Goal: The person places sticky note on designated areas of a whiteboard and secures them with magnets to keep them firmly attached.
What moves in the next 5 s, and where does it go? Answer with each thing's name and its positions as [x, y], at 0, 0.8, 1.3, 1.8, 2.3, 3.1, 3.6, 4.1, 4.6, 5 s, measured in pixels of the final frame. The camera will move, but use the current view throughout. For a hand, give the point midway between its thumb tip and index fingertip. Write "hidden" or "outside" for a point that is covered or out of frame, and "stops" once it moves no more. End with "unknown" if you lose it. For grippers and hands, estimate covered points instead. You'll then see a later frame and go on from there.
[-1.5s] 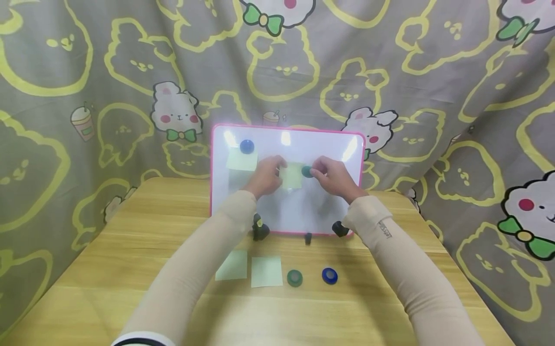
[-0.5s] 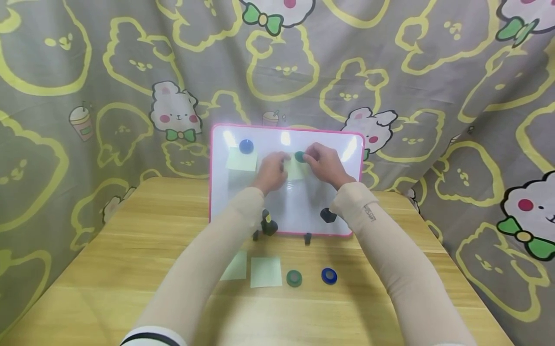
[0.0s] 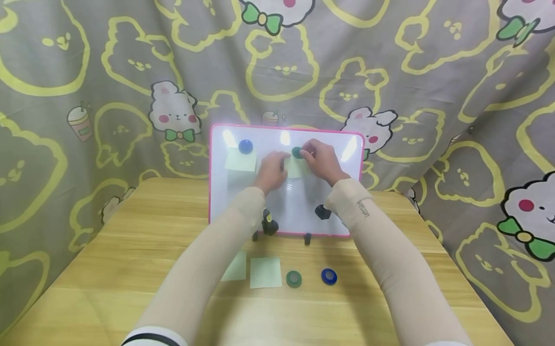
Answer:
left hand: [287, 161] [287, 160] [288, 161] [288, 161] [287, 162] [286, 168] [284, 169] [281, 173] [271, 186] [260, 199]
right hand: [302, 151] [304, 146] [304, 145] [306, 146] [306, 147] [310, 152] [314, 160] [323, 171] [332, 187] [336, 203]

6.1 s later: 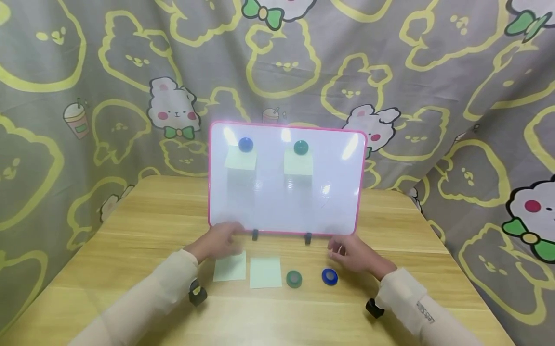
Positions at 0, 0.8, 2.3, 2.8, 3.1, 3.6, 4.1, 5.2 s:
pale green sticky note: [230, 266] [229, 268] [237, 256] [235, 249] [237, 245] [248, 234] [256, 227] [279, 222]
blue round magnet: [330, 277] [330, 277] [333, 263] [335, 261] [335, 258] [334, 257] [337, 252] [341, 243]
left hand: [242, 242] [234, 262] [229, 251] [226, 245] [229, 238] [238, 231] [246, 224] [270, 223]
right hand: [330, 255] [328, 271] [332, 261] [333, 260] [332, 262] [331, 262] [332, 258] [338, 246]

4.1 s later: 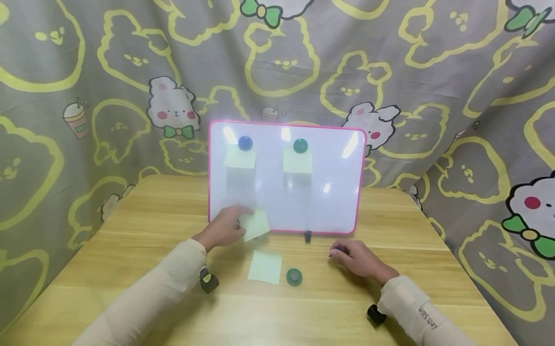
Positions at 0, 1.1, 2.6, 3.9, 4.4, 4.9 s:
pale green sticky note: [255, 225] [278, 220] [302, 216] [321, 207] [325, 199] [328, 194]
blue round magnet: [336, 250] [340, 241] [342, 219] [342, 201] [343, 190] [348, 184]
left hand: [246, 222] [269, 221] [296, 215] [319, 204] [324, 200] [327, 195]
right hand: [332, 256] [338, 244] [340, 223] [341, 204] [342, 193] [347, 186]

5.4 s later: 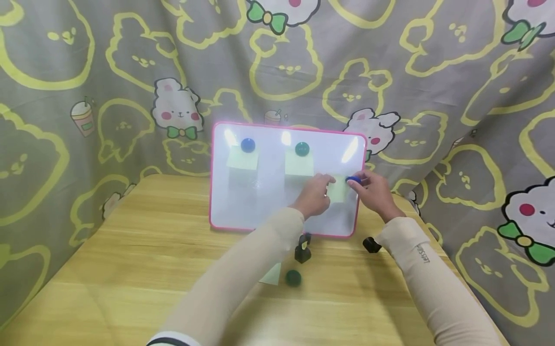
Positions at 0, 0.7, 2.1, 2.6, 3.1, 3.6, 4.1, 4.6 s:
pale green sticky note: [336, 189] [345, 183] [344, 169] stops
blue round magnet: [354, 179] [358, 173] [349, 157] stops
left hand: [331, 189] [340, 187] [343, 175] stops
right hand: [352, 181] [357, 173] [353, 155] [352, 154] [350, 152] [351, 152] [353, 154] [354, 156]

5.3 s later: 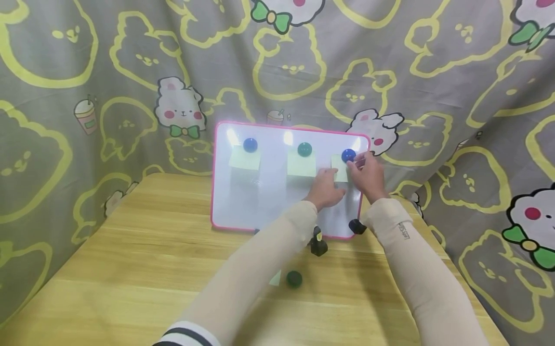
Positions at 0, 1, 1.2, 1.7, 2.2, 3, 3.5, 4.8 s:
pale green sticky note: [275, 279] [275, 279] [275, 279] [275, 279] [275, 279] [275, 279] [268, 259] [266, 246]
green round magnet: [294, 279] [294, 279] [294, 279] [294, 279] [294, 279] [294, 279] [295, 279] [300, 270]
left hand: [342, 180] [314, 199] [303, 206] [277, 230] [267, 254] [264, 265] [261, 268] [253, 248]
right hand: [355, 161] [340, 188] [335, 200] [317, 235] [303, 265] [297, 281] [297, 284] [300, 267]

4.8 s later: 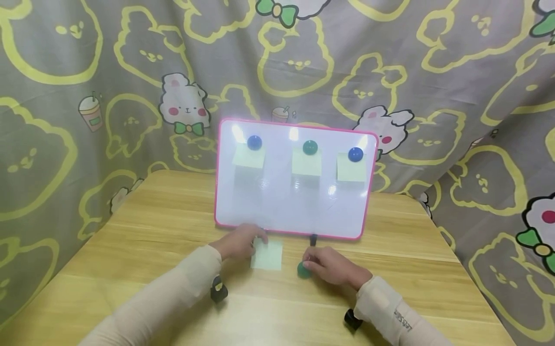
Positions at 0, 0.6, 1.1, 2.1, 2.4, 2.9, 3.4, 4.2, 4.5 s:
pale green sticky note: [267, 255] [264, 246] [261, 241] [256, 228] [254, 224] [252, 219] [252, 213] [253, 209] [252, 208]
green round magnet: [304, 270] [300, 258] [299, 252] [295, 238] [293, 234] [290, 230] [283, 223] [277, 211] [273, 205]
left hand: [257, 248] [255, 240] [253, 234] [244, 223] [243, 219] [241, 215] [241, 209] [244, 202] [244, 201]
right hand: [304, 268] [301, 258] [299, 251] [296, 239] [293, 235] [290, 230] [283, 224] [278, 212] [276, 207]

